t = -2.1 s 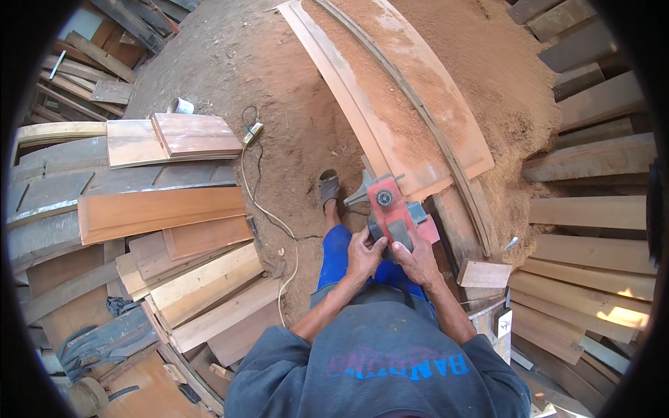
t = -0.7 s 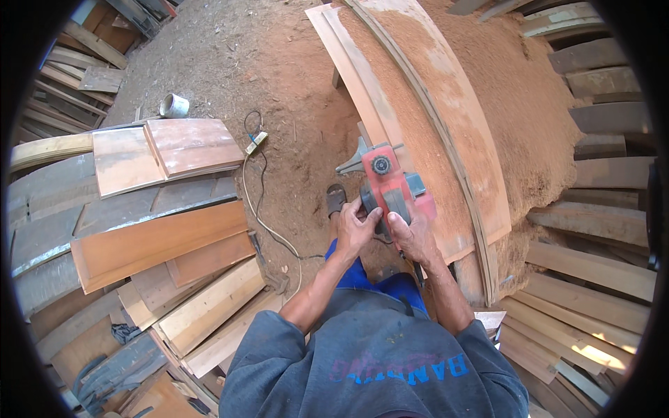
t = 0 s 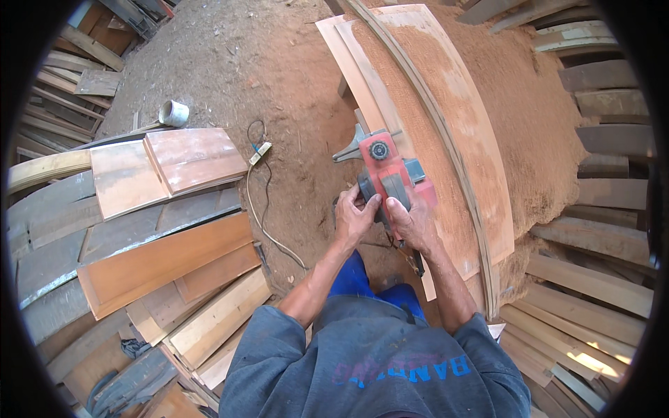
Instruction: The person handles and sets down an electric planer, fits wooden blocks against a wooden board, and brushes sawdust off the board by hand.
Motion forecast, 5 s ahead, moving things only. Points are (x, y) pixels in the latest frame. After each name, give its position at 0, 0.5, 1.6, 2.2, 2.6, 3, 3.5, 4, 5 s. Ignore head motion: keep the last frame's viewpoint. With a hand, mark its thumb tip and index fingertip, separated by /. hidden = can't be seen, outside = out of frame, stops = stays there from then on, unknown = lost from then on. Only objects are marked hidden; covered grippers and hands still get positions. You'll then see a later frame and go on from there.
red electric planer: (390, 176) (377, 144) (343, 72) (320, 30) (301, 49) (343, 196) (407, 295) (397, 287) (381, 273)
left hand: (379, 198)/(369, 185) (369, 168)/(357, 157) (334, 92)/(332, 93) (311, 43)/(313, 50) (290, 64)/(290, 74) (325, 197)/(320, 197) (371, 154)/(370, 154) (363, 142)/(363, 135) (362, 139)/(359, 143)
right hand: (388, 200)/(392, 199) (374, 165)/(381, 173) (333, 73)/(347, 90) (310, 23)/(320, 33) (284, 54)/(296, 60) (336, 203)/(347, 193) (390, 271)/(397, 266) (386, 281)/(390, 281) (420, 315)/(418, 317)

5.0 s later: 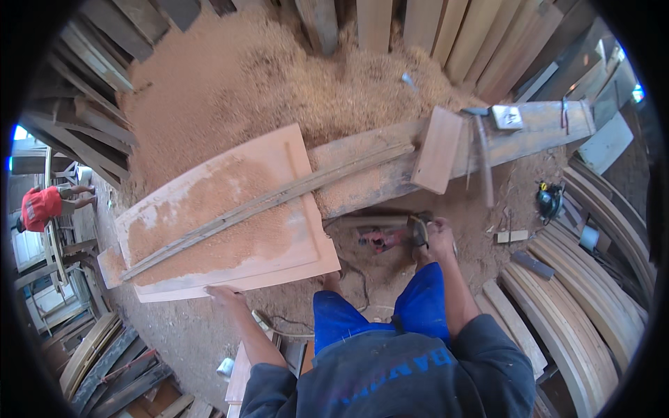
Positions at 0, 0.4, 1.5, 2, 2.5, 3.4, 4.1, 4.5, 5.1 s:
small grooved wooden block: (438, 149) (455, 146) (236, 330) (252, 302) (250, 296) (191, 295) (172, 290) (222, 296) (319, 286)
left hand: (205, 287)/(217, 279) (288, 258)/(295, 258) (221, 314)/(230, 288) (252, 290)/(253, 285) (251, 282)/(254, 276) (183, 288)/(194, 283) (166, 287)/(171, 282) (221, 287)/(222, 283) (328, 271)/(321, 269)
right hand: (427, 220)/(434, 217) (422, 167)/(455, 151) (268, 316)/(246, 287) (223, 198)/(221, 180) (226, 197)/(228, 182) (229, 199)/(231, 182) (234, 196)/(235, 181) (223, 202)/(226, 183) (216, 208)/(219, 185)

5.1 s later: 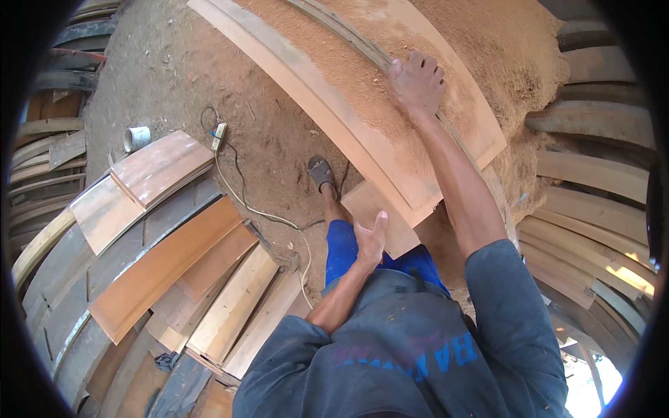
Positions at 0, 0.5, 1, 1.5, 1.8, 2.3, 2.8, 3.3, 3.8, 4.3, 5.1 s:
small grooved wooden block: (380, 219) (315, 149) (295, 123) (257, 94) (312, 142) (319, 147) (332, 155) (312, 133) (216, 45) (192, 22) (364, 197)
left hand: (382, 209)/(365, 195) (319, 134)/(311, 125) (308, 123)/(299, 120) (276, 90)/(275, 87) (328, 138)/(317, 130) (295, 153)/(315, 138) (294, 145)/(318, 131) (316, 127)/(311, 125) (228, 40)/(237, 49) (201, 24)/(208, 26) (366, 189)/(348, 180)
right hand: (396, 63)/(417, 58) (399, 67)/(417, 61) (403, 70)/(419, 64) (404, 69)/(420, 61) (408, 68)/(423, 63) (420, 79)/(431, 72) (424, 82)/(435, 73) (427, 86)/(438, 78) (421, 83)/(436, 77) (415, 86)/(430, 78) (399, 65)/(418, 59)

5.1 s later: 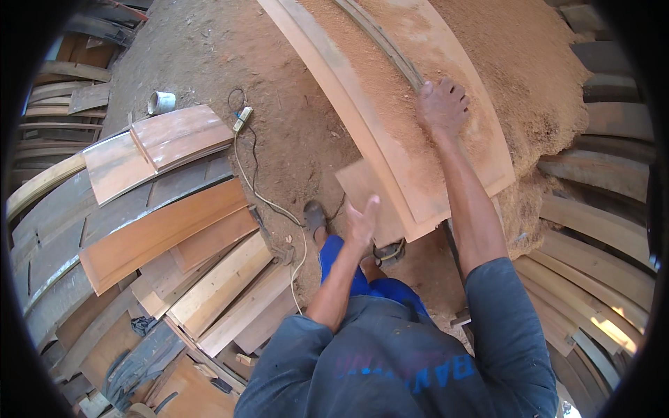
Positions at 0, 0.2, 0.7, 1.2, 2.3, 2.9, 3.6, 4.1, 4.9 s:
red electric planer: (389, 252) (389, 252) (389, 252) (389, 252) (389, 252) (389, 252) (389, 252) (389, 252) (382, 219)
small grooved wooden block: (371, 203) (373, 209) (302, 187) (380, 282) (492, 288) stops
left hand: (374, 196)/(358, 185) (377, 199)/(361, 189) (310, 177)/(302, 165) (375, 279)/(373, 262) (404, 188)/(404, 183) (398, 198)/(401, 193) (402, 238)/(417, 217) (353, 183)/(355, 175) (320, 206)/(321, 201)
right hand: (426, 86)/(445, 84) (426, 86)/(444, 84) (437, 87)/(452, 84) (390, 286)/(389, 278) (430, 262)/(436, 256) (431, 221)/(435, 221) (409, 228)/(412, 229) (385, 221)/(389, 218) (371, 225)/(390, 221)

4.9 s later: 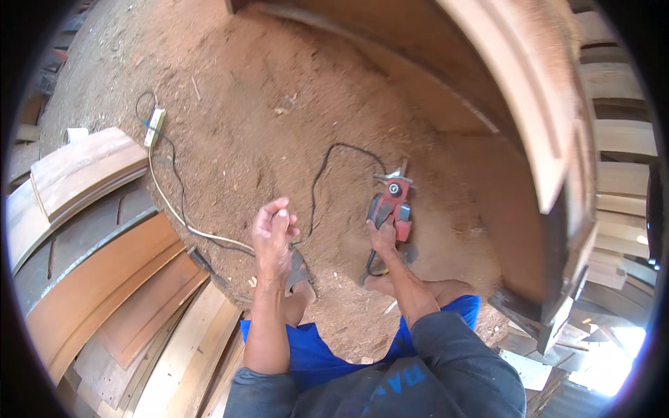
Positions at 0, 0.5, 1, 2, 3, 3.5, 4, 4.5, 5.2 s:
red electric planer: (391, 209) (411, 288) (593, 336) (578, 85) hidden hidden hidden hidden hidden
left hand: (285, 212)/(284, 202) (335, 316)/(324, 304) (478, 345)/(433, 301) (480, 179)/(420, 131) outside outside unknown
right hand: (366, 227)/(390, 214) (412, 295)/(405, 260) (562, 369)/(538, 319) (598, 198)/(519, 168) unknown

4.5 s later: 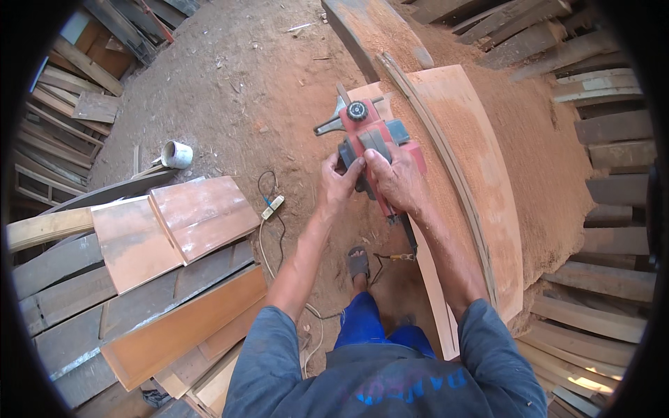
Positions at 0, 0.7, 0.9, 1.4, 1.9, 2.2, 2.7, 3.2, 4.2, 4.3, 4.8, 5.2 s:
red electric planer: (372, 142) (334, 162) (347, 243) (405, 336) (403, 341) (405, 333) (407, 321) (409, 309) stops
small grooved wooden block: (492, 374) (492, 374) (492, 374) (492, 374) (492, 374) (492, 374) (492, 374) (492, 374) (513, 347) (490, 347) (405, 295) (402, 267)
left hand: (363, 159)/(359, 152) (314, 176)/(297, 163) (327, 252)/(313, 244) (405, 237)/(404, 232) (399, 227)/(395, 215) (415, 238)/(399, 217) (421, 244)/(408, 223) (416, 278)/(419, 277) (495, 366)/(502, 342) (489, 356)/(494, 336) (407, 289)/(398, 273) (403, 260)/(391, 245)
right hand: (370, 151)/(378, 162) (321, 184)/(329, 173) (340, 266)/(346, 249) (396, 325)/(410, 314) (404, 320)/(414, 317) (389, 333)/(398, 332) (386, 323)/(395, 322) (462, 376)/(464, 380) (499, 390)/(511, 353) (491, 388)/(489, 352) (490, 245)/(497, 236) (488, 235)/(495, 231)

